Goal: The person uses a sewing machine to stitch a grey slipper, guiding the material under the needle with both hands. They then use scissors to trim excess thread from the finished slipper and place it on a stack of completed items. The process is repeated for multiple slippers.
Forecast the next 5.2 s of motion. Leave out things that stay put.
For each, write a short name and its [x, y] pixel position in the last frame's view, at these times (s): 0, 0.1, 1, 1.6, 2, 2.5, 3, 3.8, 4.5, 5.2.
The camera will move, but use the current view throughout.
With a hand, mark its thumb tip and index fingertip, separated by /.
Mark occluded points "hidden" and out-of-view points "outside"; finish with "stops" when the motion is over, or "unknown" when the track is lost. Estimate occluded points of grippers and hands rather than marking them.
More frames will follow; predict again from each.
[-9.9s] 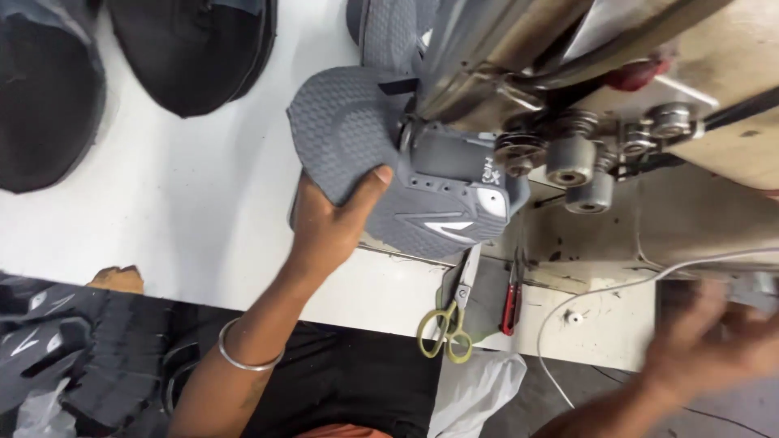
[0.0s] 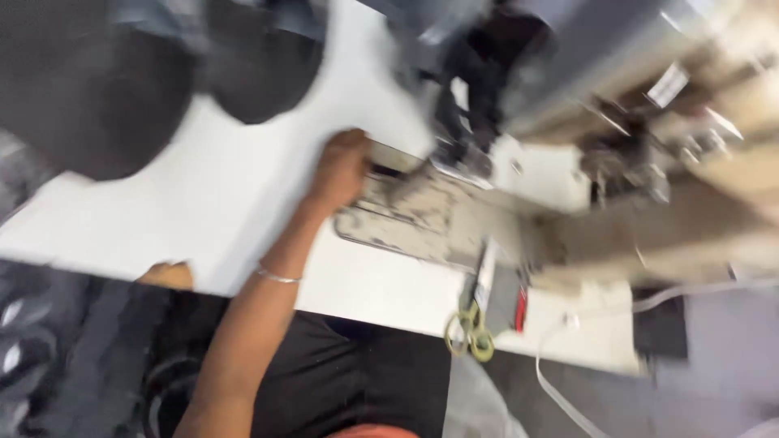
bunch of grey shoe tongues: hidden outside [508, 235] [525, 257] [522, 243] [501, 234] stops
grey HRX shoe tongue: hidden hidden hidden hidden [536, 369] [480, 339] [384, 273] [381, 268] [395, 294] [399, 294]
grey shoe upper: hidden hidden hidden hidden hidden hidden hidden hidden [266, 55] [279, 235]
grey HRX shoe tongue: hidden hidden hidden hidden [555, 275] [555, 275] [526, 296] [531, 279] [529, 285] [529, 285]
left hand: [362, 160]/[369, 143] [359, 156]/[365, 137] [365, 156]/[368, 141] [495, 322]/[507, 271] [549, 272]/[550, 241] [462, 331]/[466, 333] [378, 289]/[374, 265] [372, 286]/[371, 259] [320, 147]/[291, 93] [265, 316]/[296, 272]
right hand: outside/[654, 402] outside/[612, 420] [537, 222]/[550, 210] [597, 266]/[602, 273] [592, 341]/[575, 345] [535, 326]/[539, 319] [515, 316]/[532, 301] [510, 284]/[531, 270] [412, 287]/[417, 287] [429, 291]/[428, 275]

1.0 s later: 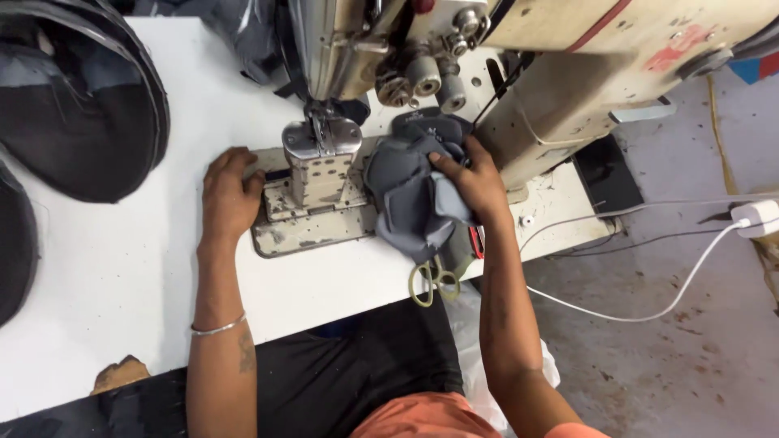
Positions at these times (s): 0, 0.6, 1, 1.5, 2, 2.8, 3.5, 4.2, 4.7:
bunch of grey shoe tongues: [417, 183] [441, 195] [442, 181] [425, 180] stops
grey HRX shoe tongue: hidden hidden [489, 295] [429, 292] [325, 272] [314, 270] [346, 286] [353, 283] [460, 276]
grey shoe upper: hidden hidden hidden hidden hidden hidden [103, 130] [208, 286] [286, 305]
grey HRX shoe tongue: hidden hidden [484, 196] [484, 196] [477, 226] [461, 212] [462, 218] stops
left hand: [256, 174]/[251, 158] [443, 268]/[427, 218] [480, 195]/[464, 167] [413, 292]/[425, 290] [323, 290]/[314, 270] [311, 292]/[304, 266] [210, 186]/[153, 152] [234, 363]/[241, 311] [248, 338]/[247, 302]
right hand: [435, 158]/[449, 139] [507, 172]/[517, 175] [530, 245]/[518, 255] [467, 258]/[468, 249] [473, 250]/[482, 228] [440, 227]/[453, 204] [355, 272]/[364, 269] [376, 268]/[373, 253] [485, 266]/[481, 246]

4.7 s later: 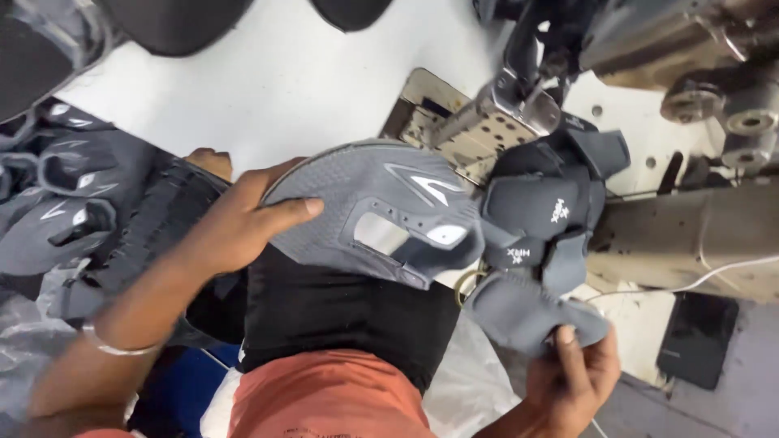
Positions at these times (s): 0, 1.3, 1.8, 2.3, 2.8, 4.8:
grey HRX shoe tongue: [529, 314] [449, 240] [453, 231] [471, 235] [567, 179] [577, 113]
grey shoe upper: [371, 213] [408, 204] [412, 199] [420, 205] [509, 143] [522, 111]
left hand: [322, 215]/[339, 182] [352, 210]/[378, 194] [354, 195]/[378, 189] [359, 200]/[370, 188] [471, 116]/[483, 119] [511, 115]/[501, 114]
right hand: [564, 326]/[574, 305] [479, 237]/[485, 203] [478, 234]/[488, 198] [475, 269]/[527, 210] [531, 196]/[598, 155] unknown

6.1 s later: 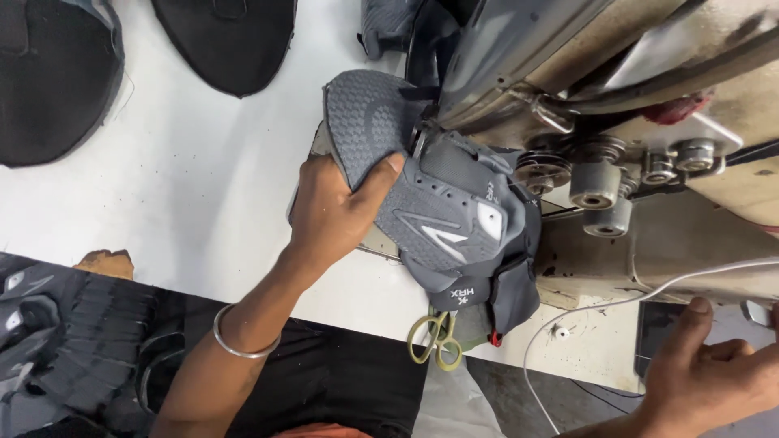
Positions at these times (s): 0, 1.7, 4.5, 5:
grey shoe upper: [414, 170] [413, 61] [401, 19] [401, 19]
grey HRX shoe tongue: [516, 292] [516, 292] [516, 292] [526, 261]
left hand: [397, 162]/[383, 182] [398, 47]/[395, 42] [278, 158]/[271, 158] [272, 169]/[265, 169]

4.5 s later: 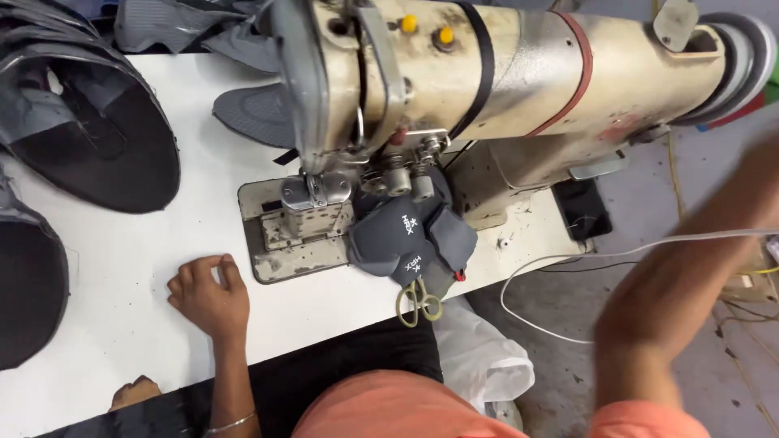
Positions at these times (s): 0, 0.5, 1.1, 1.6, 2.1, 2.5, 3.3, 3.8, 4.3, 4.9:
grey HRX shoe tongue: [452, 237] [446, 231] [449, 240] [503, 248] [337, 298] [331, 301] [338, 292] [358, 270] [408, 247] [372, 273]
grey shoe upper: hidden hidden hidden hidden outside outside [198, 354] [188, 344] [197, 339] [257, 326]
left hand: [228, 263]/[223, 267] [227, 274]/[222, 277] [222, 275]/[215, 278] [227, 281]/[224, 286] [216, 276]/[204, 273] [116, 303]/[35, 297] [290, 391]/[235, 340] [279, 388]/[234, 353] [207, 427]/[208, 382] [186, 357]/[197, 323]
right hand: [572, 427]/[574, 411] [450, 268]/[461, 229] [435, 270]/[457, 233] [503, 269]/[514, 261] [334, 319]/[337, 290] [323, 339]/[327, 301] [337, 326]/[345, 291] [362, 308]/[362, 297] [412, 282]/[407, 265] [358, 282]/[349, 266]

